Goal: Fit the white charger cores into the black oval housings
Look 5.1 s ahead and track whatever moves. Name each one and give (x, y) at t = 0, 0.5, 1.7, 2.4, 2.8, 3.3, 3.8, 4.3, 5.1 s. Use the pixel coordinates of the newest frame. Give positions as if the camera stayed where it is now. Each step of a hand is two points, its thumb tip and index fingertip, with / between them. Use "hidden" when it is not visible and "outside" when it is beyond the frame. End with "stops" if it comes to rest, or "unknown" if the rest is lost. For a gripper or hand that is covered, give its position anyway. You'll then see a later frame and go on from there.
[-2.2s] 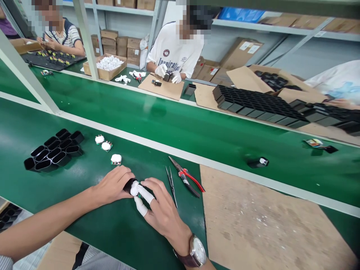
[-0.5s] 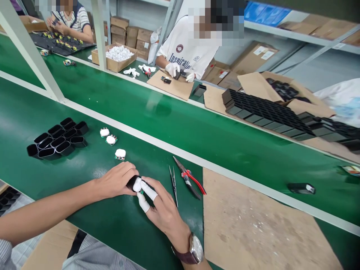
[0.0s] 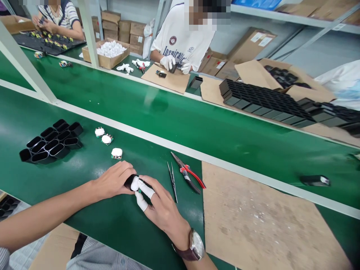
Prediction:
black oval housing: (129, 181) (128, 181) (121, 187) (139, 190) (150, 193) (172, 194) (181, 169) (120, 110) (130, 116)
white charger core: (135, 184) (130, 182) (124, 187) hidden hidden hidden (183, 167) (166, 149) (131, 113)
white charger core: (117, 153) (117, 153) (117, 153) (117, 153) (117, 153) (117, 153) (117, 153) (117, 153) (130, 161)
left hand: (139, 191)/(137, 175) (138, 192)/(137, 178) (135, 191)/(136, 187) (134, 201)/(137, 185) (135, 177)/(133, 177) (143, 166)/(136, 166) (155, 160)/(151, 161) (123, 108)/(121, 103) (99, 164)/(102, 163)
right hand: (142, 192)/(137, 184) (135, 195)/(132, 183) (138, 192)/(131, 181) (142, 194)/(137, 183) (155, 183)/(148, 172) (172, 177)/(167, 168) (169, 172)/(168, 166) (175, 172)/(167, 164) (131, 165)/(129, 163)

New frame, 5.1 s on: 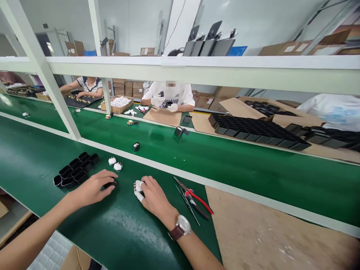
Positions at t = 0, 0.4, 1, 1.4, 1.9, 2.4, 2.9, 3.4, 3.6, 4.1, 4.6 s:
black oval housing: (110, 184) (136, 192) (137, 188) (140, 190) (142, 195) (141, 195) (143, 197) (143, 196) (142, 195) (149, 192) (154, 197)
white charger core: (138, 185) (152, 199) (154, 192) (156, 195) (152, 199) (148, 199) (148, 200) (147, 196) (147, 196) (150, 196) (154, 197)
left hand: (114, 185)/(116, 185) (145, 210)/(140, 190) (134, 199)/(143, 180) (138, 200)/(144, 180) (144, 212)/(147, 192) (144, 207)/(148, 193) (145, 209)/(149, 196) (144, 210)/(151, 195) (142, 206)/(147, 197) (141, 205)/(148, 206) (145, 208)/(147, 206)
right hand: (139, 190)/(137, 188) (153, 203)/(152, 189) (156, 198)/(156, 186) (159, 201)/(157, 188) (155, 207)/(153, 194) (153, 208)/(148, 197) (151, 209)/(147, 200) (147, 211)/(145, 203) (150, 209)/(145, 201) (152, 209)/(147, 198) (161, 200)/(157, 188)

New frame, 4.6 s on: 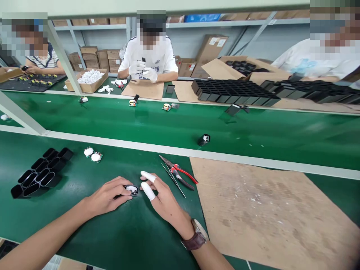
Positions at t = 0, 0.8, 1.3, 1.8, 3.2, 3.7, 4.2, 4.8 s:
black oval housing: (132, 191) (126, 144) (173, 136) stops
white charger core: (132, 189) (159, 154) (174, 134) stops
black oval housing: hidden hidden hidden (65, 154) (117, 187) (120, 188) (123, 189) (118, 189)
white charger core: (96, 157) (96, 157) (96, 157) (96, 157) (131, 185) (132, 188) (133, 191) (124, 192)
left hand: (128, 197)/(130, 196) (121, 144)/(116, 144) (91, 133)/(88, 129) (72, 157)/(72, 159) (126, 195)/(126, 172) unknown
right hand: (144, 186)/(139, 174) (142, 186)/(136, 178) (143, 185)/(136, 179) (98, 165)/(94, 157) (137, 190)/(132, 177) unknown

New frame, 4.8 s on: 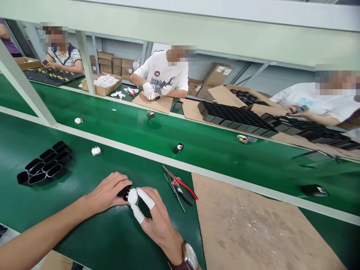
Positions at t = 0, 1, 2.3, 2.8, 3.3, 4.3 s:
black oval housing: (124, 192) (122, 194) (157, 202) (123, 129) (147, 139) (147, 139)
white charger core: (132, 196) (126, 192) (160, 200) (154, 166) (148, 136) (148, 136)
white charger core: (78, 120) (78, 120) (78, 120) (78, 120) (147, 152) (138, 189)
left hand: (131, 199)/(132, 184) (132, 208)/(136, 192) (131, 199)/(129, 197) (111, 127)/(109, 128) (137, 148)/(143, 141) (76, 148)/(69, 144)
right hand: (138, 203)/(137, 189) (130, 207)/(129, 200) (146, 194)/(142, 181) (144, 196)/(139, 185) (148, 196)/(147, 179) (140, 197)/(142, 179)

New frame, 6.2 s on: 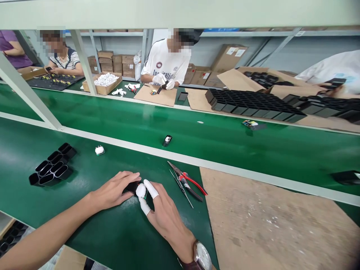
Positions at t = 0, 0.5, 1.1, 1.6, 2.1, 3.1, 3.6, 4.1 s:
black oval housing: (132, 187) (131, 190) (135, 192) (138, 194) (137, 190) (110, 126) (159, 138) (159, 138)
white charger core: (141, 191) (138, 190) (139, 191) (139, 192) (137, 187) (154, 149) (160, 136) (160, 136)
left hand: (131, 191)/(140, 174) (134, 197)/(140, 177) (133, 196)/(138, 195) (135, 196)/(140, 195) (138, 192)/(139, 190) (114, 124)/(110, 124) (79, 147)/(72, 149) (53, 142)/(55, 140)
right hand: (147, 198)/(144, 179) (145, 199)/(141, 193) (143, 197)/(138, 192) (151, 192)/(147, 181) (153, 186)/(149, 177) (146, 196)/(144, 197) (148, 196)/(139, 193) (122, 171)/(119, 161)

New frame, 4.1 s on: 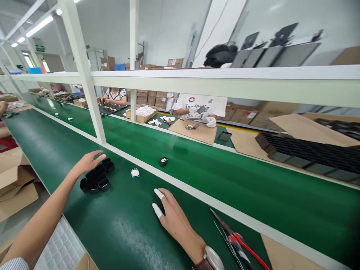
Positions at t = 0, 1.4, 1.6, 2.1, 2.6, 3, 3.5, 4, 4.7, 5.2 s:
black oval housing: hidden hidden hidden (165, 210) (166, 212) (169, 223) (168, 227) (170, 231) (165, 230) (165, 234)
white charger core: (135, 173) (146, 191) (159, 210) (179, 231) (183, 233) (182, 233) (181, 236) (180, 237) (172, 231) (172, 234)
cluster of black oval housings: (97, 176) (108, 184) (114, 181) (110, 182) stops
left hand: (104, 155)/(103, 153) (102, 207)/(108, 181) (115, 197)/(115, 189) (165, 217)/(159, 219) (167, 227)/(173, 202) (168, 232)/(177, 209) (166, 232)/(177, 212) (169, 238)/(180, 219) (169, 240)/(177, 215) (168, 241)/(177, 218)
right hand: (158, 203)/(155, 190) (148, 193)/(141, 185) (164, 217)/(155, 201) (181, 238)/(175, 220) (190, 241)/(187, 221) (190, 247)/(192, 227) (189, 249)/(191, 227) (187, 249)/(186, 226) (176, 244)/(173, 235) (180, 247)/(172, 233)

